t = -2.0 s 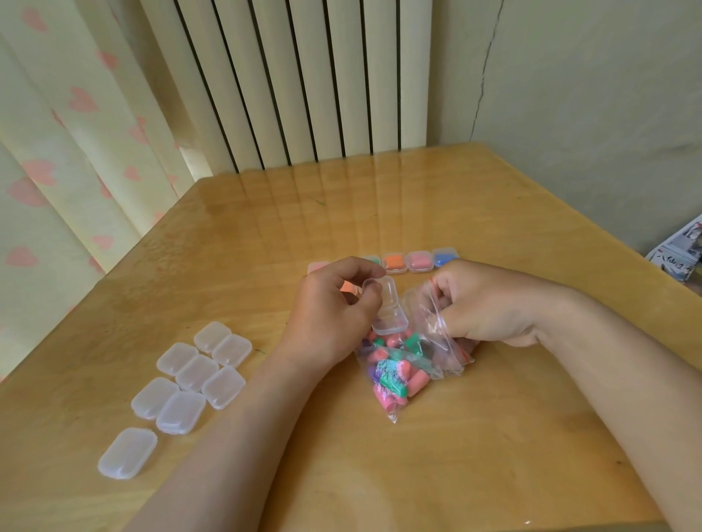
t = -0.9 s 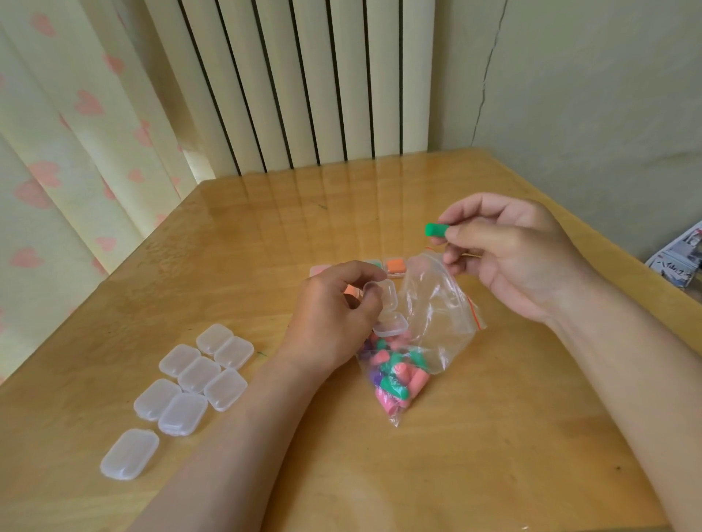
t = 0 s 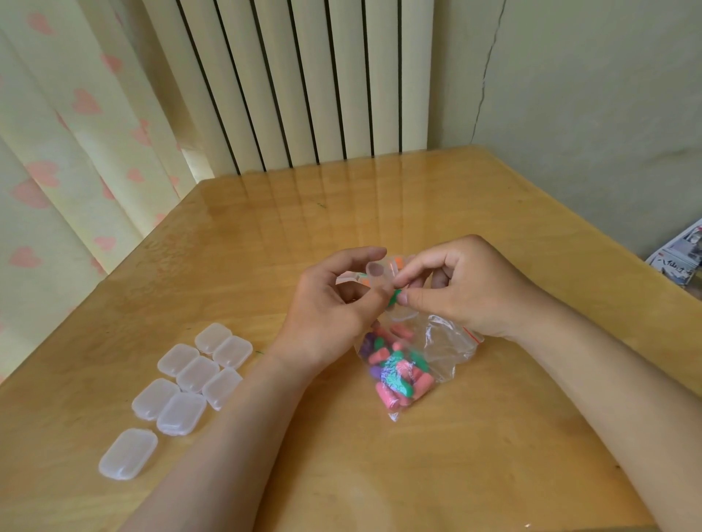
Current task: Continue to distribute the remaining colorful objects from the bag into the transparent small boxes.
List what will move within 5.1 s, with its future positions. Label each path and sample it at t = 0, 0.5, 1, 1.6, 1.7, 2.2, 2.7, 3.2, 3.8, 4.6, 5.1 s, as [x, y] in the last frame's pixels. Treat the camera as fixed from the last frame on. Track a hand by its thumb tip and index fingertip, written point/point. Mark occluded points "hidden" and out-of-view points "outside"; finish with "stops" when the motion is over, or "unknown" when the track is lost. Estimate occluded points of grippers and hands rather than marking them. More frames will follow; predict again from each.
small transparent hinged box: [382, 291] [384, 300] [385, 302] [386, 302] [385, 303] [385, 302] [371, 281] [376, 282] [376, 282] [388, 284] [396, 272]
green foam earplug: [395, 297] [390, 304] [392, 306] [392, 305] [392, 306] [392, 305] [375, 277] [380, 282] [383, 283] [395, 285] [393, 274]
green foam earplug: hidden hidden hidden hidden hidden hidden [429, 269] [393, 286] [393, 290] [395, 298] [398, 279]
left hand: [388, 283]/[387, 253] [381, 302]/[387, 262] [387, 304]/[390, 262] [383, 304]/[390, 265] [385, 305]/[391, 265] [384, 303]/[388, 264] [372, 281]/[369, 273] [375, 279]/[373, 278] [377, 280]/[375, 276] [390, 291]/[386, 265] [401, 307]/[392, 254]
right hand: [396, 297]/[390, 288] [433, 317]/[439, 317] [434, 346]/[420, 356] [422, 354]/[407, 357] [423, 356]/[409, 360] [439, 339]/[434, 345] [438, 262]/[441, 268] [399, 279]/[407, 279] [401, 285]/[407, 284] [400, 290]/[395, 289] [402, 273]/[399, 276]

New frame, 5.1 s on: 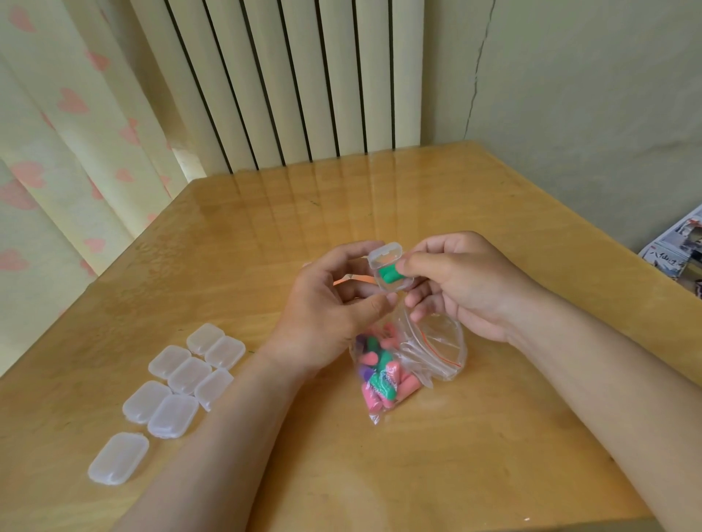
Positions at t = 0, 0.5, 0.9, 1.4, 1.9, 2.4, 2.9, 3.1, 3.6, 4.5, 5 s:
small transparent hinged box: [389, 269] [384, 263] [383, 267] [384, 274] [383, 274] [403, 278] [398, 282] stops
green foam earplug: [386, 271] [382, 265] [385, 268] [383, 273] [383, 274] [402, 275] [394, 279] [393, 278] [392, 277] hidden hidden
small transparent hinged box: [225, 352] [225, 352] [225, 352] [225, 352] [225, 352] [225, 352] [225, 352] [225, 352] [225, 352] [241, 342] [250, 337]
left hand: [395, 304]/[385, 251] [382, 280]/[384, 257] [375, 265]/[383, 256] [374, 270]/[379, 263] [372, 275]/[380, 267] [355, 281]/[366, 256] [356, 288]/[371, 263] [356, 289]/[371, 264] [357, 290]/[371, 269] [247, 337]/[253, 303] [257, 335]/[263, 300]
right hand: [395, 270]/[392, 273] [396, 265]/[385, 260] [393, 267]/[382, 258] [390, 268]/[381, 264] [386, 271]/[382, 264] [406, 288]/[404, 273] [404, 295]/[395, 279] [404, 293]/[392, 279] [411, 282]/[392, 274] [382, 280]/[370, 287] [383, 283]/[371, 290]

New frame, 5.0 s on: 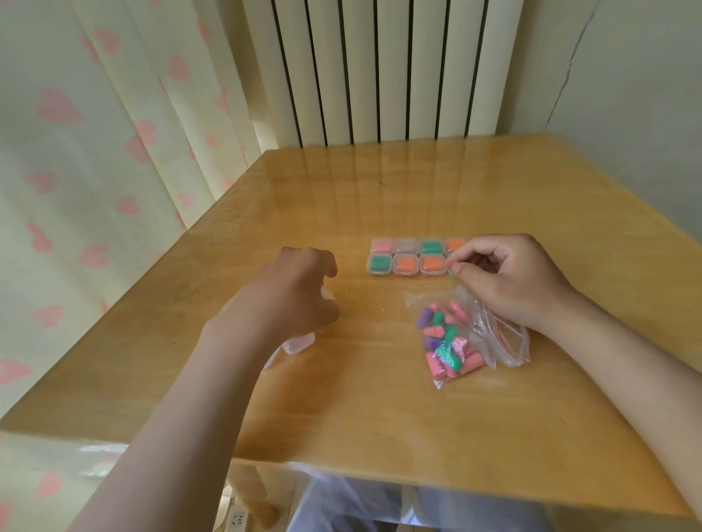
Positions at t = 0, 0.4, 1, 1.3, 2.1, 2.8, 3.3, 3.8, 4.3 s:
small transparent hinged box: [327, 296] [438, 267] [458, 252] [460, 256] [467, 256] [445, 256] stops
left hand: [331, 296]/[337, 267] [445, 279]/[448, 238] [453, 251]/[456, 246] [459, 260]/[463, 253] [450, 248]/[454, 246] [427, 250]/[425, 216] [427, 255]/[426, 223] stops
right hand: [453, 265]/[443, 269] [450, 259]/[441, 266] [456, 254]/[454, 244] [456, 257]/[451, 248] [460, 275]/[453, 236] [513, 269]/[517, 258] [485, 289]/[515, 311] [477, 310]/[477, 320] [462, 305]/[464, 317]

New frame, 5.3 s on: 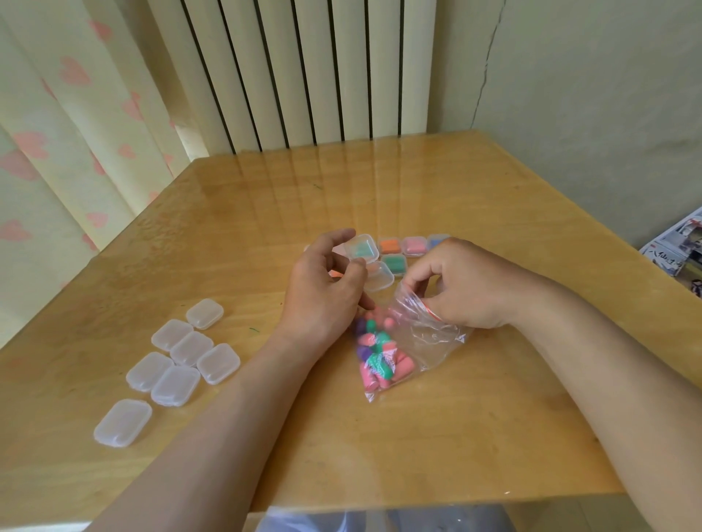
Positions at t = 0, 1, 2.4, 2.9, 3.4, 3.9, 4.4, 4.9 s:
clear zip bag of colorful earplugs: [399, 340] [394, 323] [404, 326] [405, 334] [405, 334] [402, 337] [395, 335] [395, 338]
pink foam earplug: hidden hidden [433, 243] [390, 269] [382, 270] stops
left hand: [355, 261]/[355, 230] [354, 260]/[353, 231] [357, 261]/[356, 230] [368, 258]/[369, 225] [380, 267]/[365, 227] [376, 270]/[364, 232] stops
right hand: [414, 302]/[406, 311] [402, 270]/[411, 312] [437, 240]/[434, 239] [394, 268]/[388, 266] [411, 254]/[398, 258] [421, 304]/[425, 323] [406, 297]/[443, 311] [391, 322]/[389, 327]

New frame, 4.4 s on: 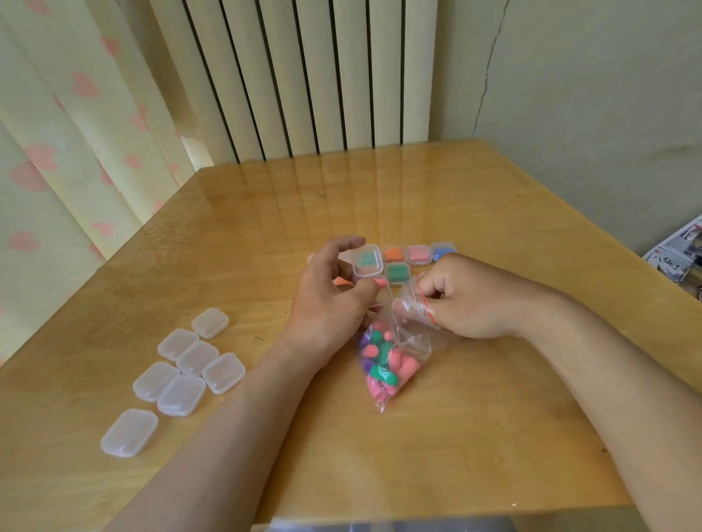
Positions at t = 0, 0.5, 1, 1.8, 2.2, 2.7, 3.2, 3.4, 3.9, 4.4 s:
small transparent hinged box: [373, 276] [373, 276] [373, 276] [379, 276] [373, 271] [374, 270] [376, 271] [377, 272] [377, 270] [384, 267]
pink foam earplug: hidden hidden [411, 303] [399, 246] [386, 285] [382, 289] [383, 288] [382, 289] [382, 287] hidden
left hand: [376, 280]/[368, 242] [379, 280]/[371, 241] [380, 280]/[369, 240] [388, 277]/[373, 239] [380, 277]/[365, 238] [376, 280]/[368, 237] [382, 286]/[373, 235] [379, 284]/[373, 234] [377, 283]/[372, 234] [385, 272]/[386, 242]
right hand: [409, 305]/[447, 319] [395, 330]/[393, 336] [422, 303]/[415, 301] [401, 250]/[401, 243] [386, 287]/[386, 280] [383, 291]/[377, 282] [385, 289]/[392, 281] [385, 287]/[383, 282] [383, 295]/[388, 255] [386, 277]/[382, 234]

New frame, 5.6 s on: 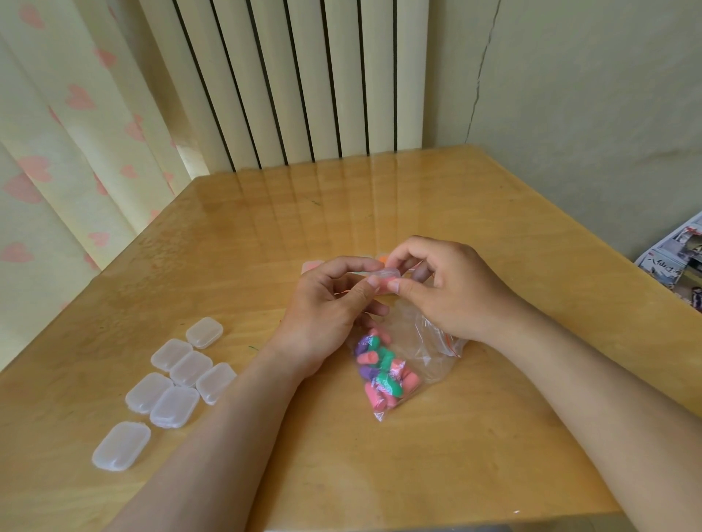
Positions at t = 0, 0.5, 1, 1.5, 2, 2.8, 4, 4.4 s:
small transparent hinged box: [384, 280] [385, 280] [419, 248] [419, 276] [419, 278] hidden hidden hidden
pink foam earplug: [384, 281] [385, 281] [420, 246] [419, 273] [419, 275] hidden hidden hidden
pink foam earplug: [383, 289] [384, 289] [419, 251] [419, 279] [419, 282] hidden hidden hidden
small transparent hinged box: [204, 332] [204, 332] [204, 332] [204, 332] [204, 332] [204, 332] [345, 275] [385, 266]
left hand: [380, 280]/[383, 272] [378, 281]/[384, 273] [379, 287]/[376, 260] [369, 296]/[382, 286] [369, 297]/[382, 289] [358, 283]/[368, 281] [355, 283]/[353, 258] [383, 287]/[384, 246]
right hand: [383, 281]/[386, 275] [384, 281]/[387, 277] [410, 242]/[424, 240] [425, 282]/[417, 267] [428, 287]/[417, 270] [385, 300]/[375, 297] [386, 293]/[377, 294] [398, 262]/[390, 260]

